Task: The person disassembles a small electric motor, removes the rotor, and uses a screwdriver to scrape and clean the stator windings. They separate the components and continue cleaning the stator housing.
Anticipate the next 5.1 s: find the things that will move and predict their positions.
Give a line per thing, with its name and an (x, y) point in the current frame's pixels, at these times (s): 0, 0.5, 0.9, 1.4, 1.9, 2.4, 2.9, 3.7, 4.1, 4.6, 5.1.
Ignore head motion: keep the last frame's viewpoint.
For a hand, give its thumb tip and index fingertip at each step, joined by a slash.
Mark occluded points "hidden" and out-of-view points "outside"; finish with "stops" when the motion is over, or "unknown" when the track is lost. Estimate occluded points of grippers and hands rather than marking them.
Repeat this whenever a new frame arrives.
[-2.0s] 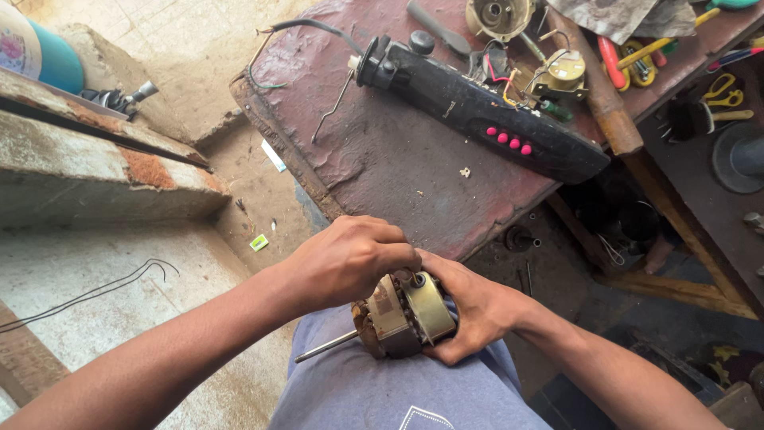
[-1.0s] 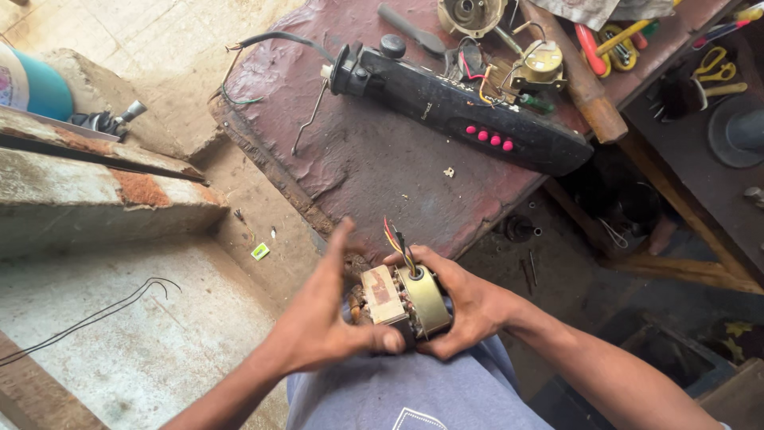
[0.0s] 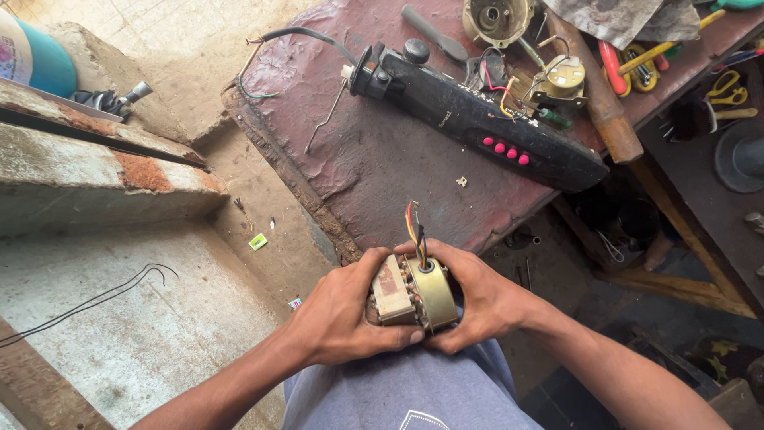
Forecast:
electric motor stator with rotor shaft: (392, 293) (396, 305) (395, 306) (395, 309) (397, 314) (397, 315) (397, 317) (421, 278) (416, 283) (413, 299) (416, 302)
brass-colored motor end cover: (432, 294) (436, 288) (434, 288) (435, 296) (438, 301) (437, 303) (438, 305) (459, 268) (447, 271) (445, 286) (453, 289)
left hand: (415, 338)/(395, 259) (413, 310)/(405, 273) (411, 313)/(402, 274) (411, 327)/(395, 275) (413, 333)/(396, 280) (412, 338)/(396, 280) (413, 341)/(398, 284) (433, 318)/(400, 228) (425, 325)/(395, 233) (425, 339)/(394, 247) (424, 343)/(403, 253)
right hand: (430, 342)/(396, 254) (439, 340)/(397, 250) (439, 339)/(403, 254) (434, 346)/(405, 259) (438, 349)/(408, 260) (444, 354)/(408, 267) (444, 354)/(409, 266) (472, 275)/(451, 241) (461, 268)/(454, 259) (458, 278)/(454, 271) (441, 345)/(403, 255)

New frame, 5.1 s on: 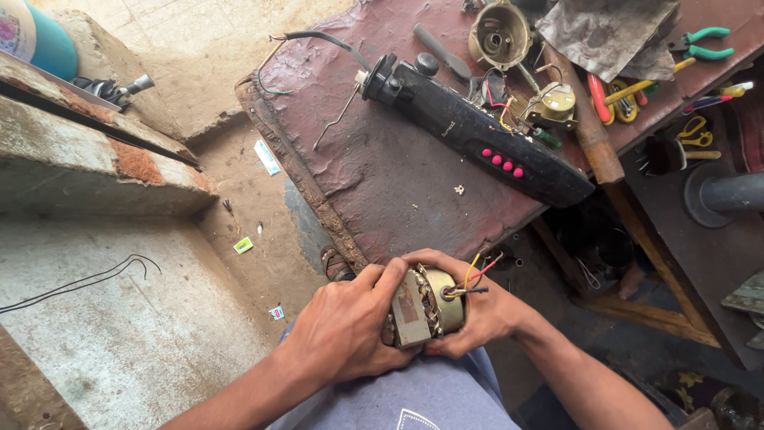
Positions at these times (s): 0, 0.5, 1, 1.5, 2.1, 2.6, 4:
left hand: (414, 350)/(399, 262) (405, 351)/(394, 262) (402, 355)/(386, 260) (402, 360)/(393, 267) (407, 357)/(390, 272) (411, 360)/(388, 271) (408, 351)/(395, 268)

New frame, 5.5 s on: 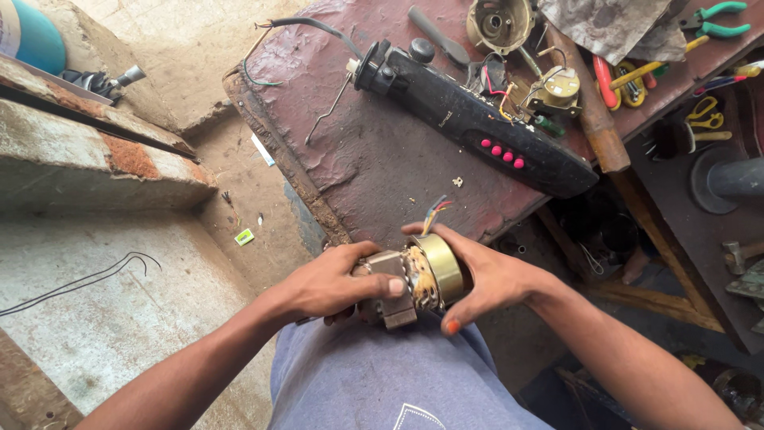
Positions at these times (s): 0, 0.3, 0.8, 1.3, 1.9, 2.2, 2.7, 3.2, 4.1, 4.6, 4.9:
electric motor stator with rotor shaft: (389, 290) (379, 288) (379, 292) (371, 284) (378, 293) (406, 296) (422, 268) (440, 294) (398, 307) (399, 331) (396, 329)
brass-colored motor end cover: (439, 268) (432, 265) (425, 252) (410, 240) (440, 265) (463, 269) (469, 270) (483, 278) (459, 300) (466, 319) (465, 314)
left hand: (393, 286)/(380, 261) (381, 267)/(382, 306) (370, 249)/(392, 297) (350, 236)/(397, 282) (362, 242)/(402, 333) (370, 251)/(374, 308) (381, 311)/(322, 228) (458, 338)/(434, 236) (417, 372)/(392, 253) (410, 385)/(399, 271) (413, 384)/(389, 270)
right hand: (450, 331)/(407, 231) (433, 320)/(416, 224) (446, 310)/(403, 229) (426, 298)/(410, 199) (433, 316)/(394, 235) (448, 317)/(420, 255) (463, 277)/(429, 251) (503, 298)/(428, 259) (442, 350)/(414, 268) (450, 378)/(420, 276) (447, 374)/(424, 269)

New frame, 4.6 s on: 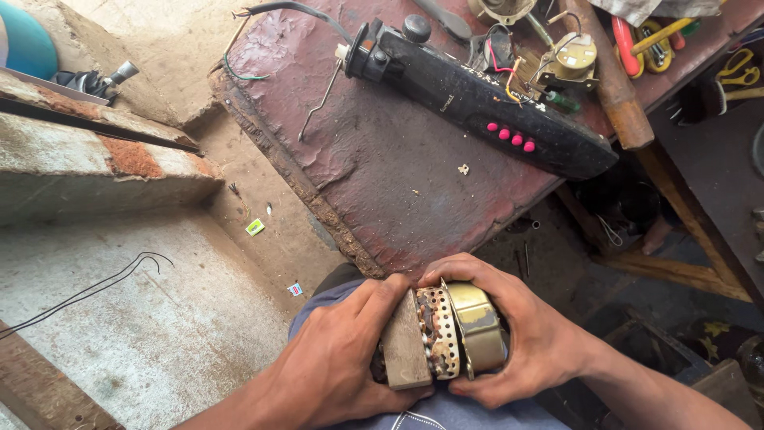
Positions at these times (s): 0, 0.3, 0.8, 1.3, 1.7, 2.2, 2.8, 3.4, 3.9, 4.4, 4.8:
electric motor stator with rotor shaft: (406, 339) (403, 337) (401, 319) (384, 290) (392, 244) (410, 271) (412, 231) (432, 235) (437, 239) (427, 234) (420, 232)
brass-colored motor end cover: (476, 327) (474, 323) (470, 302) (431, 255) (415, 198) (459, 254) (460, 238) (460, 228) stops
left hand: (419, 395)/(404, 275) (422, 393)/(394, 275) (430, 374)/(392, 270) (395, 282)/(385, 270) (373, 213)/(409, 244) (403, 227)/(422, 289) (420, 244)/(388, 202) (443, 281)/(443, 179) (441, 267)/(453, 192) (438, 274)/(435, 191) (435, 256)/(438, 189)
right hand: (460, 389)/(425, 282) (457, 386)/(429, 276) (462, 365)/(424, 262) (463, 299)/(448, 214) (468, 249)/(474, 204) (450, 290)/(428, 216) (432, 271)/(447, 196) (484, 257)/(507, 194) (498, 245)/(466, 225) (476, 274)/(483, 169) (444, 276)/(442, 184)

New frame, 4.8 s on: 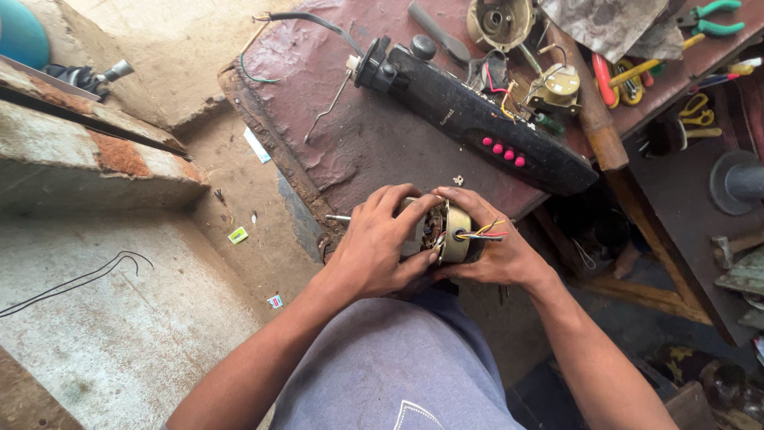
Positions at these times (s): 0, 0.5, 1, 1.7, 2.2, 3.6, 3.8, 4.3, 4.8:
electric motor stator with rotor shaft: (419, 232) (417, 228) (425, 231) (414, 231) (419, 302) (390, 344) (389, 338) (406, 336) (416, 338)
brass-colored motor end cover: (455, 233) (453, 234) (455, 236) (452, 238) (470, 301) (450, 331) (448, 334) (454, 342) (460, 353)
left hand: (432, 256)/(437, 192) (431, 256)/(410, 198) (435, 256)/(420, 192) (394, 254)/(430, 259) (404, 347)/(454, 326) (383, 391)/(427, 309) (422, 362)/(420, 314) (433, 361)/(427, 319) (439, 365)/(436, 325)
right hand: (438, 277)/(440, 189) (429, 268)/(438, 197) (427, 269)/(440, 197) (430, 274)/(438, 198) (455, 348)/(437, 259) (439, 384)/(415, 287) (436, 390)/(416, 289) (473, 372)/(447, 284) (481, 331)/(464, 326)

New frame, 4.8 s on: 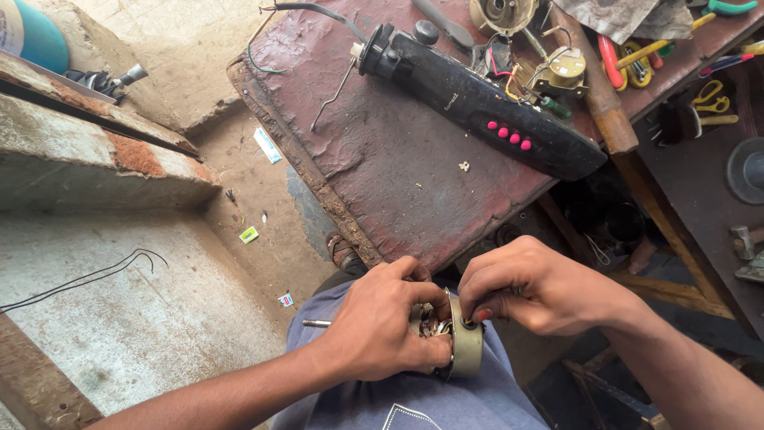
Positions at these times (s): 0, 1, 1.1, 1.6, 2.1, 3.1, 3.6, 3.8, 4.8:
electric motor stator with rotor shaft: (421, 325) (404, 317) (401, 316) (393, 317) (402, 317) (402, 316) (399, 321) (393, 329) (406, 322)
brass-colored motor end cover: (466, 337) (451, 324) (447, 322) (443, 312) (446, 319) (448, 312) (450, 316) stops
left hand: (445, 351)/(441, 312) (427, 327)/(419, 303) (425, 323)/(416, 301) (416, 310)/(410, 294) (427, 319)/(421, 293) (427, 304)/(419, 287) (426, 304)/(422, 293) (419, 294)/(417, 286) (428, 308)/(420, 296)
right hand: (487, 315)/(469, 310) (445, 376)/(426, 274) (445, 374)/(425, 273) (444, 365)/(413, 278) (468, 300)/(459, 288) (435, 374)/(418, 262) (442, 373)/(425, 266) (440, 374)/(422, 267) (487, 309)/(462, 301)

